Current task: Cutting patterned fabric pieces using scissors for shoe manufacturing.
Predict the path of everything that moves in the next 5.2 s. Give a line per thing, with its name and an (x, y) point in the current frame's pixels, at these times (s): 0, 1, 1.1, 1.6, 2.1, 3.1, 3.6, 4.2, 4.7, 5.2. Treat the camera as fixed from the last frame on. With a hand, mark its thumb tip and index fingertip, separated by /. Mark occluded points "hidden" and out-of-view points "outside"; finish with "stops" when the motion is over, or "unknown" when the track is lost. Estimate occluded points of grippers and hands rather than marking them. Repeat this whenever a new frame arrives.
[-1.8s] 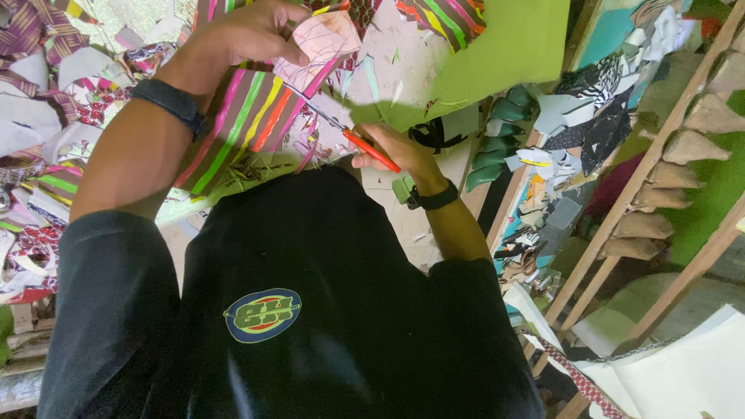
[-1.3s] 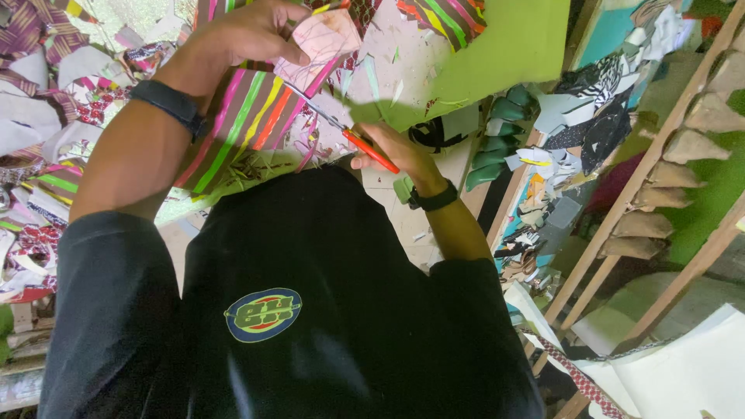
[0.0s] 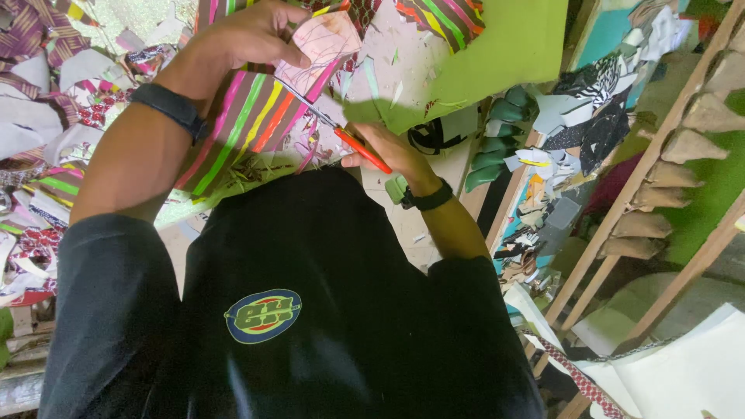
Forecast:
scissors with orange and yellow handles: (336, 129) (333, 128) (332, 128) (338, 137) (335, 134) (330, 140) (328, 138) (328, 141) (325, 142) (322, 138)
right hand: (340, 168)/(349, 142) (338, 169)/(344, 141) (337, 168)/(342, 138) (344, 174)/(352, 155) (342, 172)/(347, 151) (338, 174)/(344, 165) (335, 167)/(336, 158) (335, 172)/(342, 164) (333, 171)/(332, 162) (326, 166)/(335, 164)

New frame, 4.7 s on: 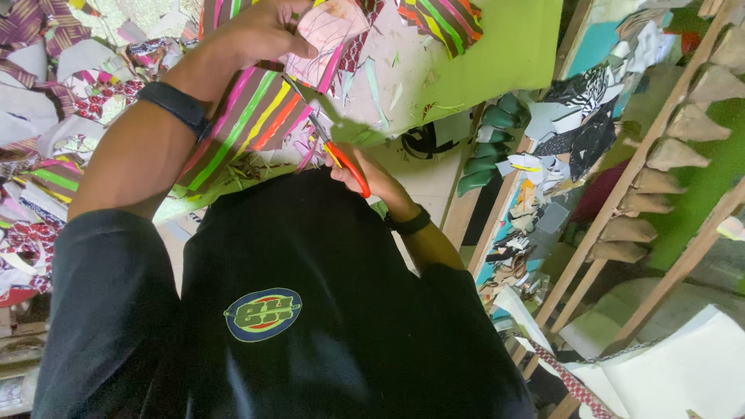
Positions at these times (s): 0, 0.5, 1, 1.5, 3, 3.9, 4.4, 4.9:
scissors with orange and yellow handles: (325, 141) (322, 137) (317, 133) (317, 133) (410, 147) (414, 188) (418, 200) (429, 199)
pink pattern template with striped fabric piece: (326, 37) (327, 36) (327, 35) (332, 41) (330, 63) (343, 142) (346, 152) (354, 142)
large brown fabric with neon stripes: (249, 115) (249, 113) (247, 112) (250, 113) (301, 172) (368, 248) (378, 251) (385, 238)
left hand: (314, 56)/(333, 30) (316, 56)/(334, 28) (314, 55)/(328, 30) (317, 62)/(331, 39) (339, 87)/(329, 50) (358, 161)/(346, 129) (364, 171)/(354, 145) (370, 164)/(358, 136)
right hand: (332, 171)/(331, 161) (325, 165)/(334, 163) (325, 161)/(320, 160) (326, 166)/(328, 163) (403, 170)/(396, 152) (416, 231)/(399, 187) (435, 247)/(403, 199) (457, 249)/(410, 202)

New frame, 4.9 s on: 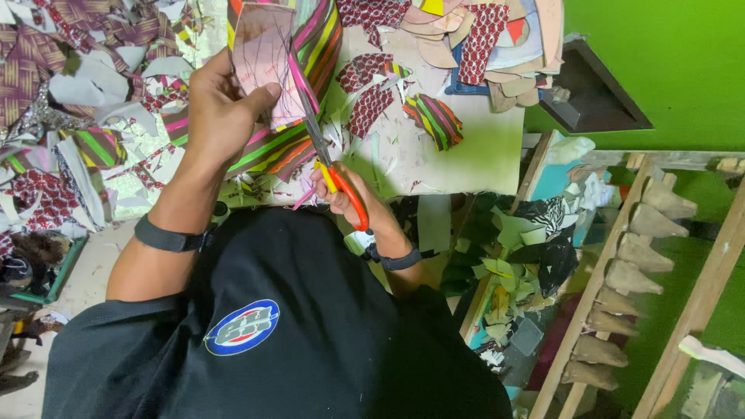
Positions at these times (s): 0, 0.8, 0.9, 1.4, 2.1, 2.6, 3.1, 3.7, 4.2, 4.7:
scissors with orange and yellow handles: (326, 162) (371, 173) (377, 175) (392, 187) (352, 198) (312, 207) (298, 211) (301, 206) stops
pink pattern template with striped fabric piece: (267, 62) (323, 83) (331, 86) (345, 108) (290, 129) (240, 142) (219, 143) (221, 146) (219, 139) (211, 135)
large brown fabric with neon stripes: (270, 142) (280, 143) (286, 146) (210, 136) (192, 145) (309, 99) stops
left hand: (276, 88)/(271, 59) (331, 103)/(330, 75) (340, 106)/(338, 77) (355, 123)/(350, 100) (300, 140)/(295, 117) (249, 154)/(243, 133) (229, 155)/(221, 130) (231, 157)/(225, 138) (233, 155)/(223, 132) (229, 153)/(213, 124)
right hand: (340, 201)/(314, 179) (373, 203)/(364, 193) (379, 203)/(369, 195) (408, 222)/(384, 206) (358, 224)/(347, 216) (317, 235)/(311, 224) (315, 258)/(293, 224) (320, 253)/(301, 222) stops

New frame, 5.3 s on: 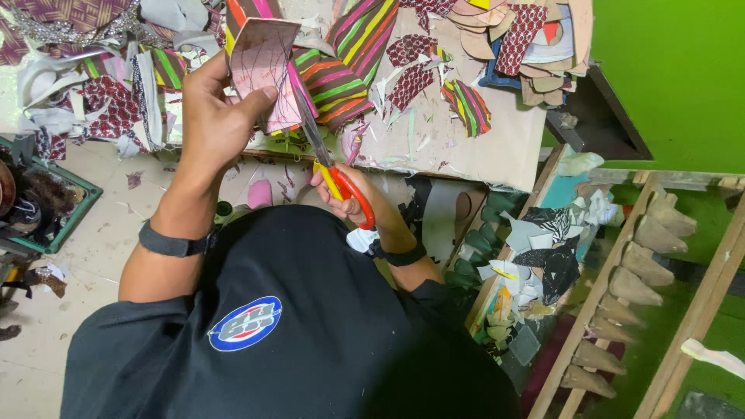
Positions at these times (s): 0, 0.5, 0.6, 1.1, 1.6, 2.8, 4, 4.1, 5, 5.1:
scissors with orange and yellow handles: (327, 164) (327, 164) (327, 164) (328, 168) (363, 144) (510, 80) (519, 8) (531, 4) (491, 39) (491, 41)
pink pattern template with striped fabric piece: (263, 72) (263, 76) (262, 76) (243, 63) (223, 83) (382, 19) outside outside outside outside
left hand: (274, 91)/(269, 57) (270, 91)/(268, 61) (270, 91)/(267, 64) (251, 81)/(245, 61) (235, 105)/(223, 75) (388, 39)/(387, 13) outside outside outside outside
right hand: (338, 181)/(317, 181) (346, 205)/(319, 187) (331, 181)/(321, 184) (325, 200)/(317, 184) (356, 160)/(359, 162) (500, 104)/(489, 72) (498, 14)/(493, 24) (507, 8)/(504, 4) (475, 36)/(467, 45) (474, 44)/(471, 42)

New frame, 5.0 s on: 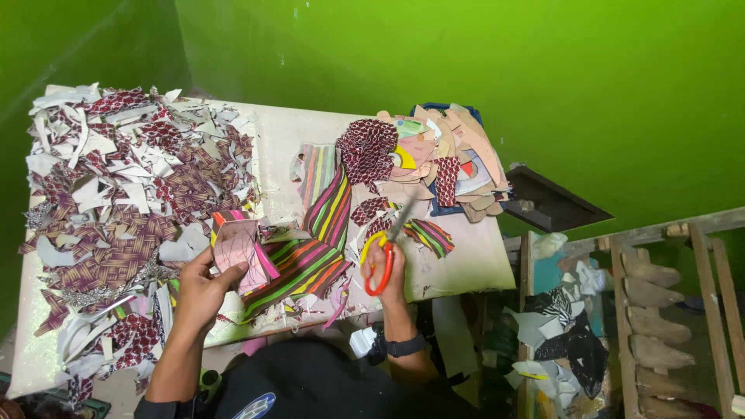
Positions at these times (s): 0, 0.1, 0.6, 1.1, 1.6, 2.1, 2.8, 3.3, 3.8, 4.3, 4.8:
scissors with orange and yellow handles: (387, 241) (384, 246) (381, 255) (394, 257) (392, 252) (385, 256) (352, 280) (361, 290) (360, 304) (349, 304) (344, 303)
pink pattern template with striped fabric piece: (239, 253) (239, 251) (298, 245) (343, 270) (363, 268) (357, 272) (290, 225) (280, 229) (277, 225) (283, 232) (286, 237)
left hand: (244, 267)/(240, 245) (243, 266)/(241, 247) (303, 260)/(301, 236) (345, 283)/(350, 251) (369, 281)/(371, 245) (364, 283)/(357, 250) (304, 232)/(280, 207) (294, 236)/(272, 213) (292, 232)/(272, 208) (294, 238)/(277, 217) (296, 243)/(283, 226)
right hand: (371, 245)/(371, 249) (369, 254)/(370, 250) (362, 267)/(365, 264) (372, 271)/(369, 260) (369, 267)/(375, 258) (362, 267)/(377, 259) (355, 299)/(350, 289) (367, 307)/(369, 293) (377, 302)/(352, 307) (359, 299)/(338, 317) (358, 308)/(340, 323)

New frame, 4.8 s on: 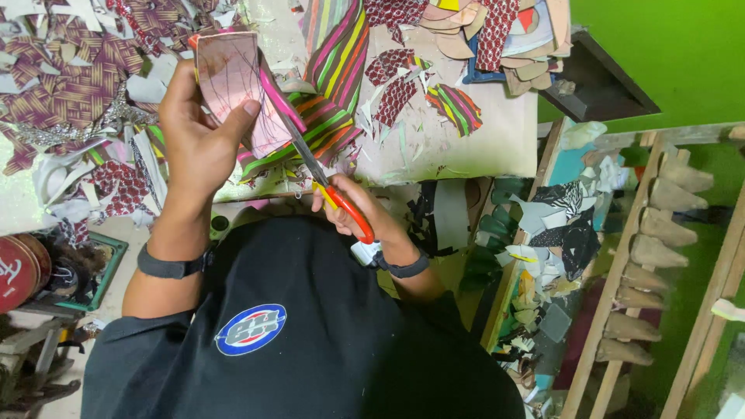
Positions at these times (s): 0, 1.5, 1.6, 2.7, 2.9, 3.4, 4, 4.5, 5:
pink pattern template with striped fabric piece: (239, 91) (252, 105) (253, 106) (251, 108) (249, 109) (250, 111) (252, 115) (251, 107) (259, 117)
left hand: (256, 102)/(232, 73) (265, 113)/(246, 85) (266, 112)/(247, 82) (267, 119)/(250, 71) (265, 120)/(244, 66) (263, 122)/(243, 59) (265, 126)/(250, 70) (267, 121)/(248, 85) (273, 129)/(257, 97)
right hand: (341, 193)/(320, 205) (340, 223)/(320, 202) (338, 225)/(320, 201) (322, 235)/(324, 200) (333, 240)/(325, 197) (327, 241)/(326, 197) (324, 239)/(328, 200) (331, 239)/(323, 200) (338, 188)/(320, 203)

